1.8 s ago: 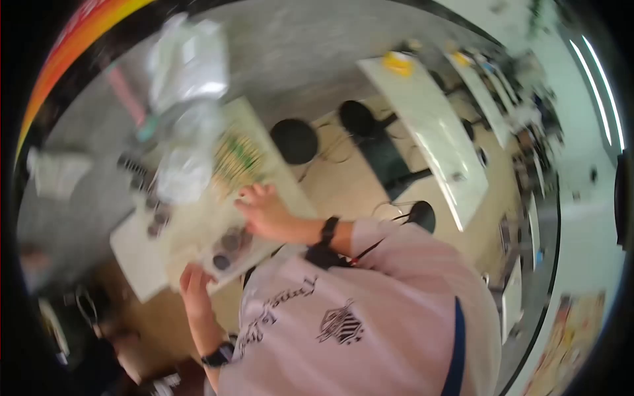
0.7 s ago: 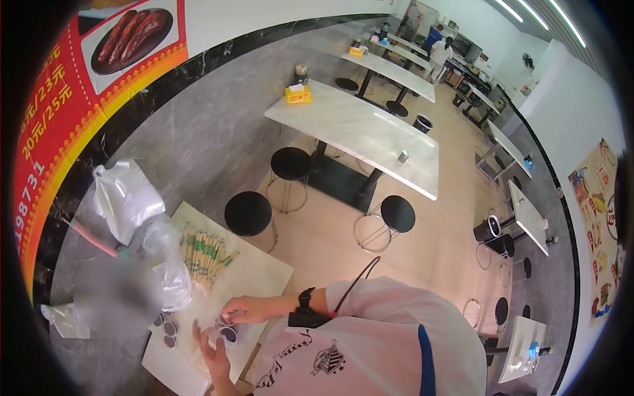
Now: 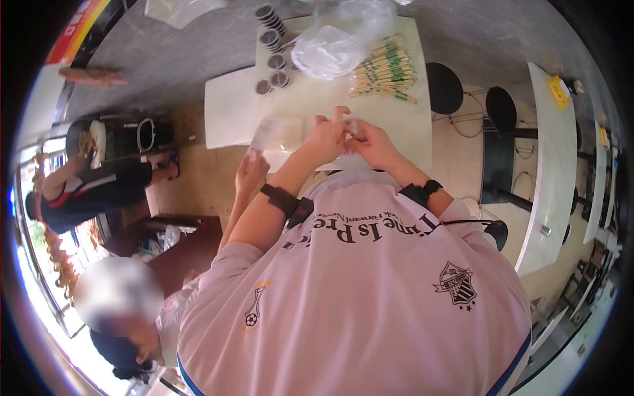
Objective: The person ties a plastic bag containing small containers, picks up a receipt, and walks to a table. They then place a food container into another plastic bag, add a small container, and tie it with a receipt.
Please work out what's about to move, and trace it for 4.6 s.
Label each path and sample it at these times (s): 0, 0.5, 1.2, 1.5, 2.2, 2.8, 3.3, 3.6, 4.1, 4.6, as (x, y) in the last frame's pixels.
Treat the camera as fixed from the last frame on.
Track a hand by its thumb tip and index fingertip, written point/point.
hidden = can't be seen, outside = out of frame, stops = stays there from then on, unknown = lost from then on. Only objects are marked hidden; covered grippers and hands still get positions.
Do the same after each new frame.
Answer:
left hand: (343, 133)/(347, 110) (344, 137)/(339, 115) (343, 139)/(343, 135) (350, 141)/(342, 145) (334, 137)/(331, 135) (341, 133)/(333, 125) (337, 137)/(328, 116) (302, 139)/(304, 128) (325, 137)/(319, 110) (322, 122)/(322, 104)
right hand: (349, 142)/(349, 124) (344, 124)/(352, 132) (348, 130)/(356, 130) (347, 130)/(355, 133) (359, 131)/(362, 131) (353, 131)/(358, 132) (353, 127)/(355, 129) (373, 123)/(374, 126) (352, 119)/(342, 114) (361, 124)/(348, 125)

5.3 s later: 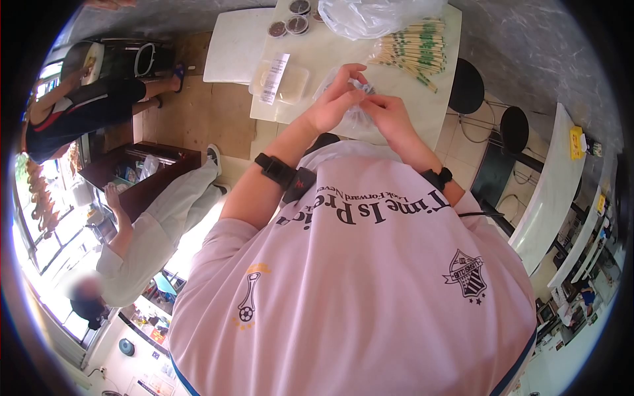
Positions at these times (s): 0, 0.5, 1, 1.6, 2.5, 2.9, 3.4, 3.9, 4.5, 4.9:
clear plastic bag with small containers: (355, 107) (356, 99) (339, 93) (322, 115) (281, 206) (260, 292) (247, 340) (223, 342) (208, 347) (182, 331)
white paper receipt: (274, 78) (274, 78) (274, 78) (274, 78) (230, 170) (227, 282) (236, 341) (221, 345) (210, 341) (191, 330)
left hand: (361, 94)/(364, 71) (323, 71)/(331, 67) (372, 130)/(376, 101) (318, 86)/(327, 86) (234, 204)/(238, 196) (247, 302)/(249, 297) (249, 348)/(247, 347) (228, 350)/(226, 349) (209, 348)/(204, 348) (187, 334)/(185, 332)
right hand: (361, 101)/(356, 101) (386, 85)/(395, 98) (361, 102)/(363, 109) (370, 78)/(391, 110) (293, 201)/(309, 207) (251, 286)/(264, 290) (239, 333)/(245, 333) (220, 336)/(222, 336) (205, 346)/(208, 345) (186, 335)/(188, 333)

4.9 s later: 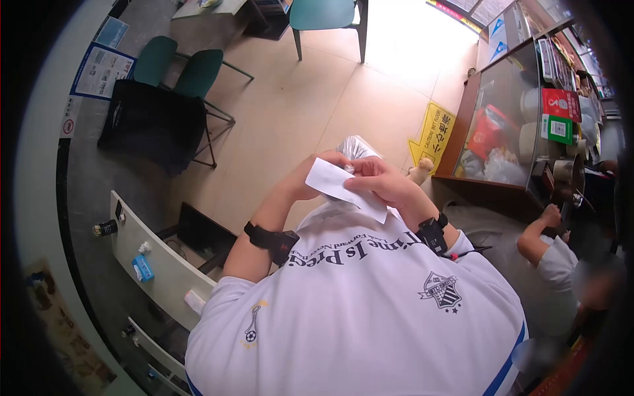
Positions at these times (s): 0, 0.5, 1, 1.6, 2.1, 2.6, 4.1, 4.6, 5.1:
clear plastic bag with small containers: (355, 158) (391, 35) outside outside outside outside outside stops
white paper receipt: (345, 189) (399, 31) (484, 35) outside outside outside outside outside outside
left hand: (344, 180)/(350, 170) (402, 14)/(400, 12) outside outside outside outside outside stops
right hand: (346, 181)/(338, 173) (405, 21)/(396, 21) (484, 28)/(482, 29) outside outside outside outside outside outside

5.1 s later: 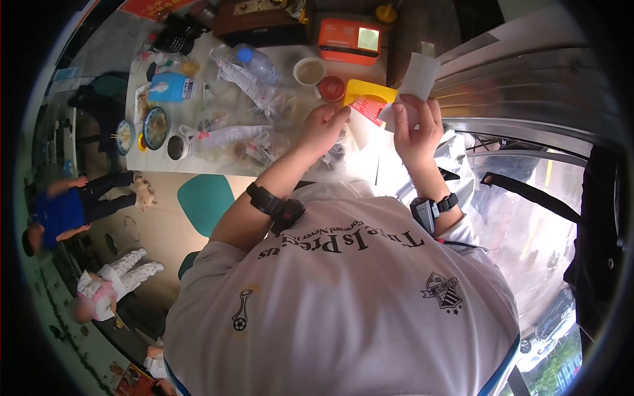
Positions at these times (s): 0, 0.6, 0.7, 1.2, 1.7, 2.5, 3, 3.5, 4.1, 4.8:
clear plastic bag with small containers: (335, 153) (335, 153) (335, 153) (335, 153) (335, 153) (335, 153) (327, 134) (326, 137) (323, 142) (320, 139)
white paper receipt: (414, 87) (295, 133) (289, 136) (248, 180) (257, 193) (288, 203) hidden hidden hidden hidden
red and white sticker: (355, 107) (289, 160) (280, 151) (254, 135) (227, 165) (299, 187) (319, 158) (318, 150) stops
left hand: (343, 109)/(342, 111) (291, 156)/(297, 156) (281, 158)/(285, 155) (246, 170)/(243, 166) (242, 165)/(246, 159) (305, 185)/(300, 184) (317, 158)/(314, 152) (317, 152)/(319, 146) (319, 152)/(321, 145) (315, 151)/(312, 148)
right hand: (400, 104)/(405, 98) (299, 156)/(298, 149) (292, 146)/(288, 144) (268, 128)/(266, 127) (247, 159)/(246, 152) (318, 184)/(316, 172) (332, 163)/(332, 156) (333, 151)/(332, 146) (324, 147)/(319, 137) (330, 153)/(326, 144)

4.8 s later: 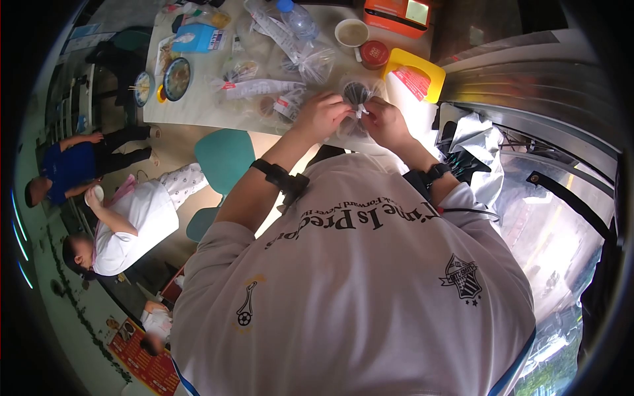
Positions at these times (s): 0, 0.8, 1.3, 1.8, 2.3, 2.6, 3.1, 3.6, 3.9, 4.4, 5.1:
red and white sticker: (359, 112) (346, 95) (322, 141) hidden hidden hidden hidden hidden hidden hidden hidden
left hand: (352, 114)/(349, 110) (279, 189)/(278, 185) (298, 248)/(299, 247) (314, 291)/(317, 290) (265, 304)/(268, 301) (259, 302)/(262, 301) (183, 280)/(183, 278) (187, 275)/(189, 275) (177, 262)/(179, 261) (164, 269)/(165, 269) (156, 299)/(159, 300)
right hand: (366, 119)/(363, 109) (348, 98)/(355, 93) (299, 197)/(294, 193) (308, 215)/(309, 213) (224, 261)/(225, 256) (205, 236)/(207, 234) (183, 237)/(185, 234) (152, 214)/(156, 213) (134, 239)/(135, 237) (132, 256)/(132, 254) (135, 269)/(135, 267)

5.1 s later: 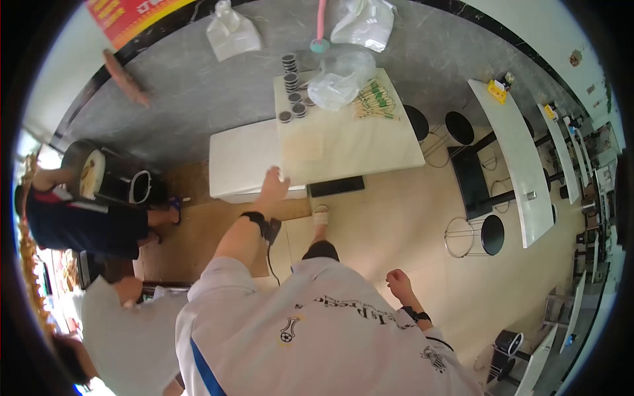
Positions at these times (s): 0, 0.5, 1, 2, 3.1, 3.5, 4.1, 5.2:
translucent rectangular food container: (303, 147) (303, 147) (303, 147) (303, 147) (303, 147) (303, 147) (325, 151) (363, 151)
thin clear plastic bag: hidden hidden hidden (325, 121) (355, 152) (344, 163) (321, 172) (362, 153)
left hand: (290, 181)/(283, 176) (306, 129)/(302, 121) (315, 71)/(317, 72) (288, 110)/(295, 110) (346, 147)/(350, 154) (319, 197)/(312, 202) (310, 174)/(312, 176) (337, 133)/(342, 139)
right hand: (390, 275)/(390, 276) (393, 241)/(392, 244) (395, 200)/(395, 202) (364, 94)/(332, 113) (347, 153)/(348, 154) (347, 124)/(352, 126) (335, 150)/(335, 137) (383, 150)/(382, 147)

